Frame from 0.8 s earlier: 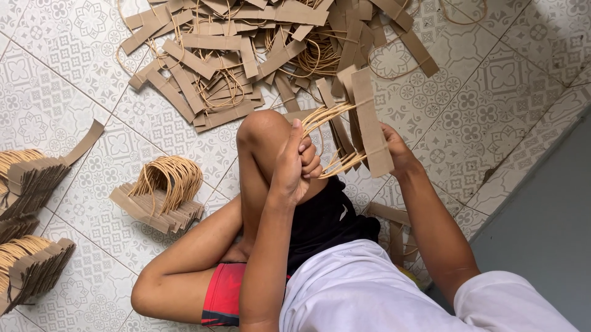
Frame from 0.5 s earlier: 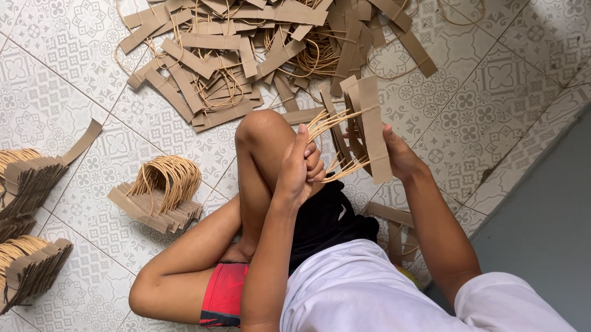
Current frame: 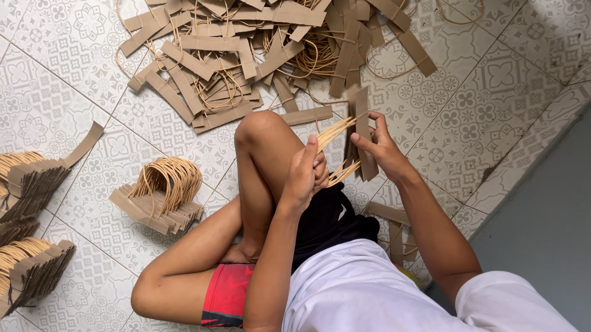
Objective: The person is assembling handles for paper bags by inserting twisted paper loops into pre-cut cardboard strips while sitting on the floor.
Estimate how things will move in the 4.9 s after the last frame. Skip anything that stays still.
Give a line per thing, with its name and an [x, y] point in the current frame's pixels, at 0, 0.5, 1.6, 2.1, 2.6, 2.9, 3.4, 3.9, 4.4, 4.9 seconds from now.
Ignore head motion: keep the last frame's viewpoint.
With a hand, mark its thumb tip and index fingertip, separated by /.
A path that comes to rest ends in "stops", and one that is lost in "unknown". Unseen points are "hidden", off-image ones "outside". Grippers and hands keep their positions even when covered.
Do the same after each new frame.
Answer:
small bunch of paper bag handles: [349, 143] [349, 142] [323, 166] [274, 184] [188, 194] [152, 224] [155, 194] [159, 187] [173, 181] [178, 178]
thick untied stack of paper bag handles: [160, 196] [160, 196] [160, 196] [160, 196] [160, 196] [160, 196] [160, 196] [158, 194] [174, 188] [180, 184]
left hand: [310, 135]/[312, 164] [312, 142]/[321, 166] [251, 118]/[274, 127] [208, 143]/[235, 149] [168, 218]/[175, 201] [139, 232]/[146, 228] [146, 196]/[146, 202] [176, 192]/[148, 196] [182, 191]/[153, 196] [182, 193]/[153, 192]
right hand: [353, 135]/[362, 117] [351, 128]/[361, 136] [405, 158]/[350, 150] [300, 226]/[303, 174] [232, 213]/[235, 203] [188, 217]/[196, 216] [159, 177]/[165, 158] [131, 164]/[152, 159] [192, 157]/[170, 152] [194, 151]/[179, 140]

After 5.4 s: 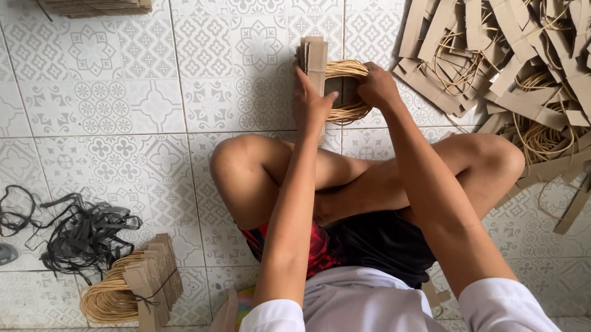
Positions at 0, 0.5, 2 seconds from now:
small bunch of paper bag handles: [328, 85] [328, 86] [265, 42]
thick untied stack of paper bag handles: [330, 95] [328, 99] [263, 56]
left hand: [333, 92]/[295, 65] [328, 78]/[309, 64] [243, 39]/[219, 25]
right hand: [366, 89]/[362, 71] [316, 59]/[330, 27] [302, 12]/outside

